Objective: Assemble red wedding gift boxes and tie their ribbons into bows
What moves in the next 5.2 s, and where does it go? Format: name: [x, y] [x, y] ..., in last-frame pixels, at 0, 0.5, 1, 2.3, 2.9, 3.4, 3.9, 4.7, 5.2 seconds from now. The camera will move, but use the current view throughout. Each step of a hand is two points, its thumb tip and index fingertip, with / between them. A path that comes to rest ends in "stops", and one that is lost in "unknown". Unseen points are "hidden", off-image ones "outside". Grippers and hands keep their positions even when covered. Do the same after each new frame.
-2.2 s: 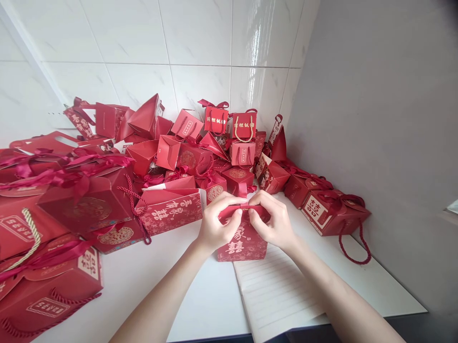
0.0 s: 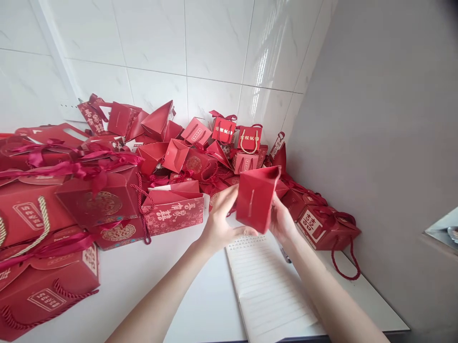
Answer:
red floral gift box with gold characters and ribbon tab: [258, 198] [260, 198] [262, 198] [281, 216] [250, 201] [232, 190] [240, 187] [241, 197] [255, 199]
left hand: [260, 231]/[244, 185] [261, 235]/[243, 188] [250, 214]/[240, 197] [256, 232]/[250, 205] [263, 236]/[235, 183] [228, 194]/[226, 194] [235, 208]/[225, 177] [222, 212]/[223, 183] unknown
right hand: [268, 193]/[265, 197] [243, 214]/[247, 212] [293, 190]/[286, 197] [282, 196]/[271, 192] unknown

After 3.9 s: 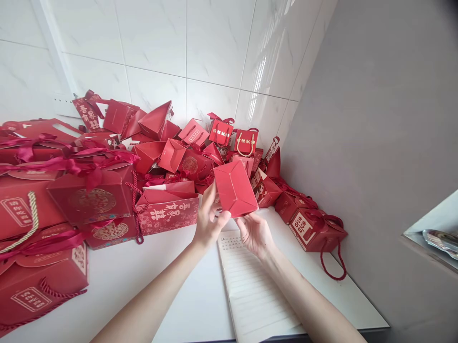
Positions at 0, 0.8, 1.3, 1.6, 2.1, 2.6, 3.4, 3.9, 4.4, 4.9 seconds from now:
red floral gift box with gold characters and ribbon tab: [235, 189] [235, 198] [249, 200] [251, 202] [248, 201] [247, 198] [252, 206] [250, 199] [241, 194] [239, 193]
left hand: [229, 209]/[221, 179] [217, 212]/[219, 184] unknown
right hand: [243, 208]/[239, 204] [252, 206]/[253, 204] [279, 202]/[284, 187] [282, 201]/[286, 186] [280, 201]/[282, 188] [274, 197]/[279, 187] [256, 205]/[253, 198] [258, 203]/[259, 198] stops

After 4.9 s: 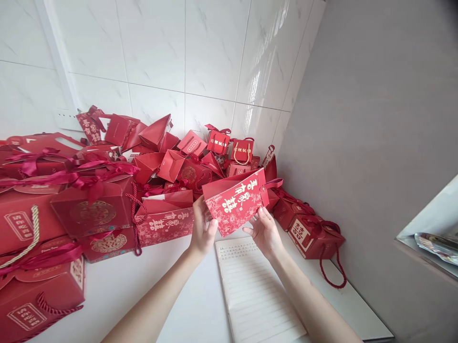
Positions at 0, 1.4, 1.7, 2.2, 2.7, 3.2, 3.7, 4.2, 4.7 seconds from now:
red floral gift box with gold characters and ribbon tab: [236, 201] [234, 201] [232, 202] [232, 202] [232, 202] [232, 202] [241, 202] [243, 209] [235, 205]
left hand: [217, 217]/[210, 198] [207, 209]/[210, 200] [201, 206]/[209, 199] [200, 206]/[209, 199] [201, 206]/[209, 199] [202, 206]/[209, 201] [220, 218]/[212, 192] [239, 242]/[230, 199] [237, 239]/[226, 197]
right hand: [257, 208]/[253, 204] [261, 213]/[254, 213] [257, 221]/[247, 205] [256, 221]/[247, 205] [256, 221]/[248, 205] [257, 216]/[253, 217] [256, 211]/[254, 211] unknown

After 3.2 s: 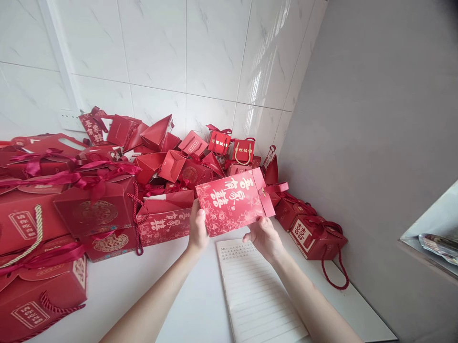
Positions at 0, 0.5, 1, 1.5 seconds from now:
red floral gift box with gold characters and ribbon tab: [233, 202] [242, 202] [244, 209] [236, 205]
left hand: [203, 206]/[210, 201] [221, 219]/[213, 192] [241, 242]/[231, 199] [238, 239]/[227, 197]

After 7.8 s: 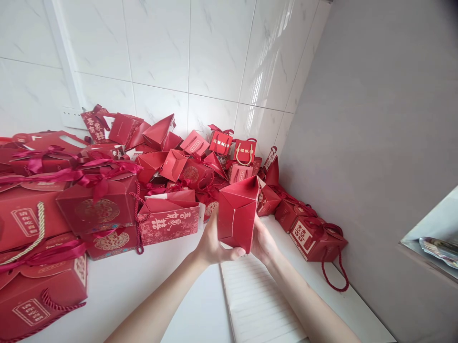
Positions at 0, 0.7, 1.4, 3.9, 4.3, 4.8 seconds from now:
left hand: [246, 253]/[233, 204] [243, 249]/[230, 201] [240, 242]/[230, 203] unknown

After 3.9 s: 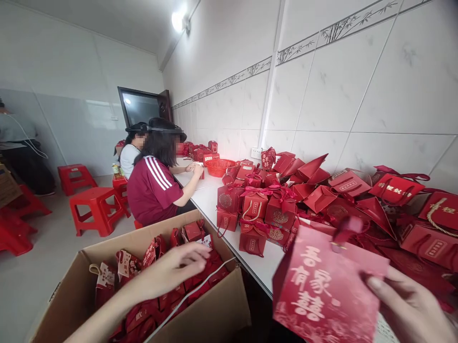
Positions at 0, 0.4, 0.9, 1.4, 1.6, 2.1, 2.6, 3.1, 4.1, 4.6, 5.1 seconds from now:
red floral gift box with gold characters and ribbon tab: hidden [241, 265] [190, 240] [194, 225] [200, 232] [209, 233] [223, 232] [222, 230] [198, 220] [210, 231] [244, 258]
left hand: [202, 268]/[209, 254] [227, 284]/[234, 241] [172, 238]/[182, 241] [185, 229]/[200, 234] [193, 240]/[205, 241] [196, 236]/[215, 241] [207, 246]/[201, 227] [209, 251]/[201, 227] [192, 239]/[203, 225] [204, 237]/[203, 228] [218, 263]/[229, 241]

